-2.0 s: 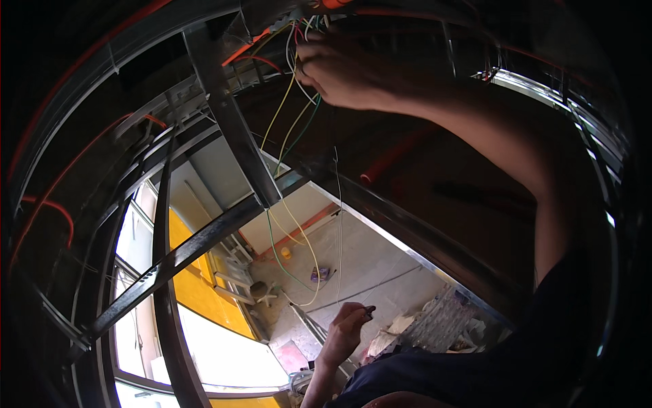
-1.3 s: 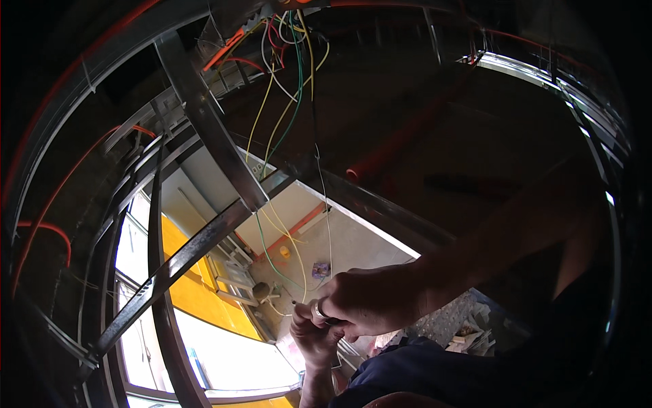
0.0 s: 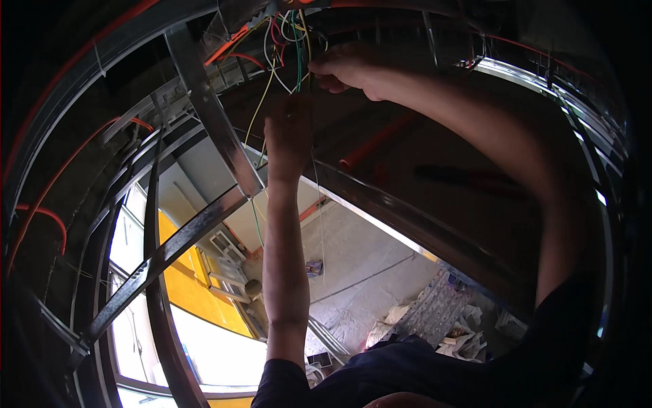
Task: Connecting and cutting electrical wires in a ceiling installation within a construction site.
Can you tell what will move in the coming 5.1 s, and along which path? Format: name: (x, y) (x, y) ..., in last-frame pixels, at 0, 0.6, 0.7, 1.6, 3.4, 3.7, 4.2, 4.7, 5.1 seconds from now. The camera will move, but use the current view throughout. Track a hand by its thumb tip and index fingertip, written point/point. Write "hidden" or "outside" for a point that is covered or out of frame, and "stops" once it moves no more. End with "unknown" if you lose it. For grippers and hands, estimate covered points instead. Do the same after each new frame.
red-handled pliers: (461, 177) (461, 177) (461, 177) (459, 158) (338, 76) stops
bundle of colored electrical wires: (293, 56) (290, 59) (296, 61) (288, 45) stops
left hand: (305, 103)/(304, 101) (280, 91)/(294, 88) (285, 88)/(297, 84) (293, 85)/(297, 91) (289, 84)/(291, 89) (290, 83)/(293, 89) stops
right hand: (309, 64)/(315, 69) (307, 67)/(308, 76) (307, 64)/(311, 78) (476, 159)/(480, 159) (345, 88)/(345, 74) (343, 91)/(354, 71) (341, 93)/(352, 69) stops

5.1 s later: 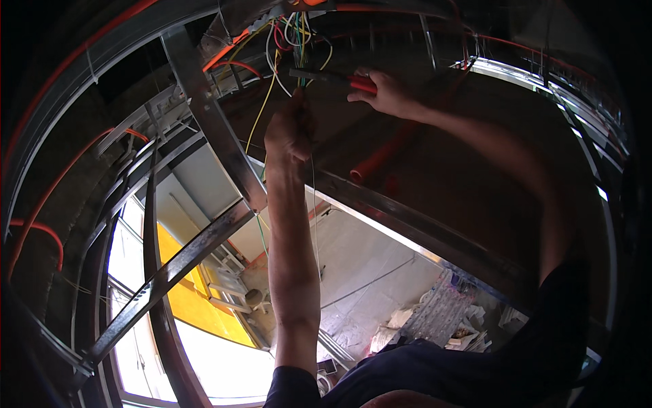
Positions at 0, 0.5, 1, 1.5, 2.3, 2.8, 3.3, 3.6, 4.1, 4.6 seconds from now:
red-handled pliers: (344, 81) (345, 79) (345, 78) (346, 78) (386, 48) (368, 42) (355, 38) (365, 35) (381, 29) (390, 26)
left hand: (296, 91)/(302, 97) (295, 90)/(300, 95) (297, 91)/(303, 98) (298, 89)/(302, 98) (306, 92)/(309, 94) (307, 83)/(307, 91) (320, 97)/(311, 96) (317, 97)/(313, 98) (319, 86)/(307, 80) (343, 39)/(347, 30)
right hand: (349, 99)/(359, 72) (349, 99)/(358, 71) (350, 98)/(358, 72) (352, 98)/(361, 69) (375, 83)/(389, 80) (340, 62)/(349, 60) (320, 53)/(333, 46) (331, 53)/(343, 42) (352, 57)/(362, 40) (363, 48)/(370, 35)

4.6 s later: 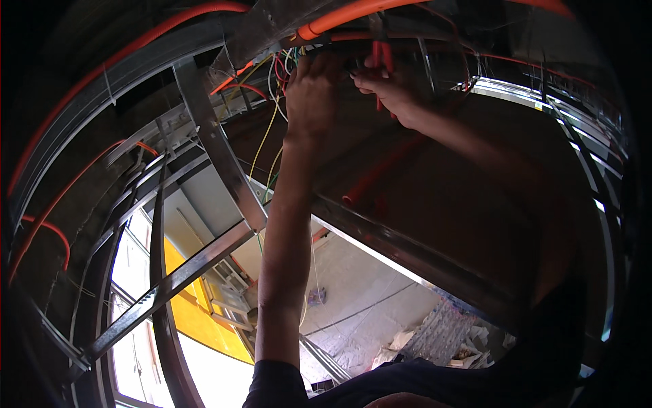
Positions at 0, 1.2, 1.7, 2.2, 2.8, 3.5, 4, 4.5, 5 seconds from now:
red-handled pliers: (382, 56) (397, 94) (382, 94) (402, 101) (397, 101) (373, 85) (368, 85) stops
left hand: (336, 72)/(341, 63) (351, 59)/(347, 57) (347, 56)/(348, 55) (350, 57)/(349, 56) (347, 54)/(345, 54) (350, 52)/(347, 53) (347, 55)/(346, 55) stops
right hand: (356, 80)/(364, 66) (394, 97)/(388, 105) (380, 98)/(376, 98) (387, 97)/(394, 105) (384, 96)/(380, 106) (368, 91)/(370, 87) (363, 90)/(367, 86) (363, 88)/(366, 83) (360, 89)/(365, 92)

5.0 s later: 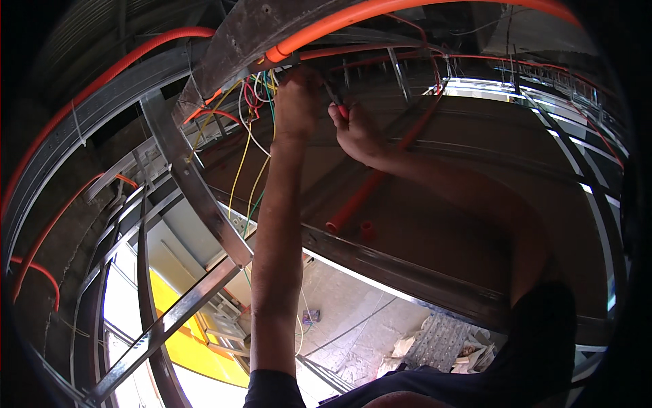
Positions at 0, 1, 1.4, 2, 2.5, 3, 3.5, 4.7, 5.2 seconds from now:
red-handled pliers: (339, 107) (327, 82) (321, 137) (339, 103) (338, 107) (338, 125) (341, 132) (407, 107) (449, 173)
left hand: (317, 77)/(314, 75) (312, 75)/(312, 75) (312, 92)/(313, 87) (317, 86)/(318, 77) (341, 97)/(318, 84) (320, 88)/(319, 93) (332, 93)/(319, 93) (336, 110)/(312, 99) (291, 99)/(275, 86)
right hand: (333, 108)/(339, 111) (334, 79)/(336, 70) (321, 106)/(324, 122) (335, 101)/(344, 101) (332, 104)/(339, 106) (326, 110)/(330, 123) (322, 111)/(323, 121) (383, 92)/(390, 101) (461, 191)/(465, 179)

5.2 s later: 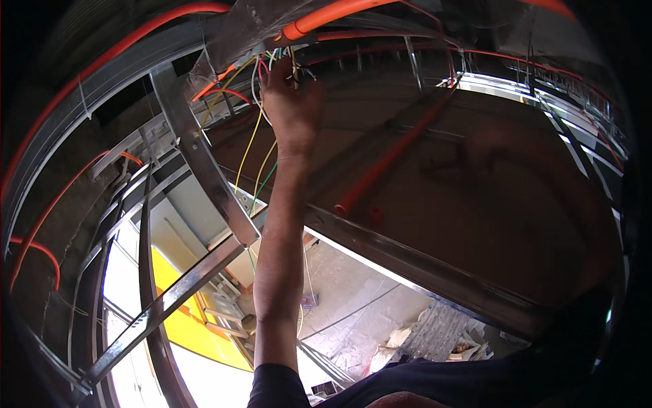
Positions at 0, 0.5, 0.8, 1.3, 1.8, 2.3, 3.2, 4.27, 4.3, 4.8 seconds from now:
red-handled pliers: (464, 165) (429, 176) stops
bundle of colored electrical wires: (273, 73) (282, 82) (281, 81) (272, 68) (281, 80) (282, 81) (281, 83) (279, 92) stops
left hand: (307, 78)/(291, 64) (280, 95)/(274, 82) (281, 98)/(274, 85) (288, 76)/(286, 66) (261, 81)/(262, 72) (255, 64)/(263, 62) (270, 71)/(272, 67) (269, 85)/(272, 61) (268, 84)/(273, 62) (261, 64)/(271, 58)
right hand: (472, 184)/(476, 173) (292, 69)/(300, 70) (282, 61)/(283, 65) (286, 56)/(286, 62) (286, 51)/(286, 57) (286, 60)/(287, 55) (291, 68)/(290, 53) (287, 69)/(287, 57) (288, 68)/(289, 56) (283, 66)/(293, 50)

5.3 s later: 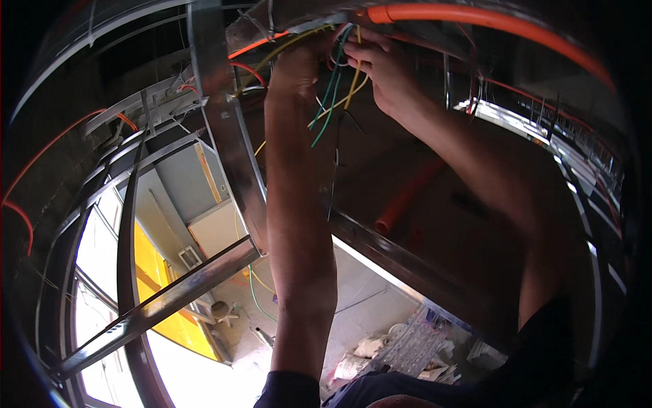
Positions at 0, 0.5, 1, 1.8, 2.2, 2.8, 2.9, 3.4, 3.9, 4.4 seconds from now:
left hand: (333, 36)/(333, 36) (335, 31)/(342, 34) (326, 30)/(338, 28) (327, 25)/(342, 25) (328, 27)/(346, 25) (320, 29)/(336, 22) (318, 29)/(334, 21) (316, 34)/(327, 29) (328, 42)/(327, 29) (326, 44)/(326, 34)
right hand: (349, 45)/(355, 33) (349, 44)/(356, 35) (350, 46)/(357, 37) (358, 47)/(355, 34) (351, 68)/(351, 51) (360, 41)/(349, 35) (358, 42)/(351, 37) (360, 48)/(363, 42) (350, 55)/(356, 44) (341, 53)/(346, 41)

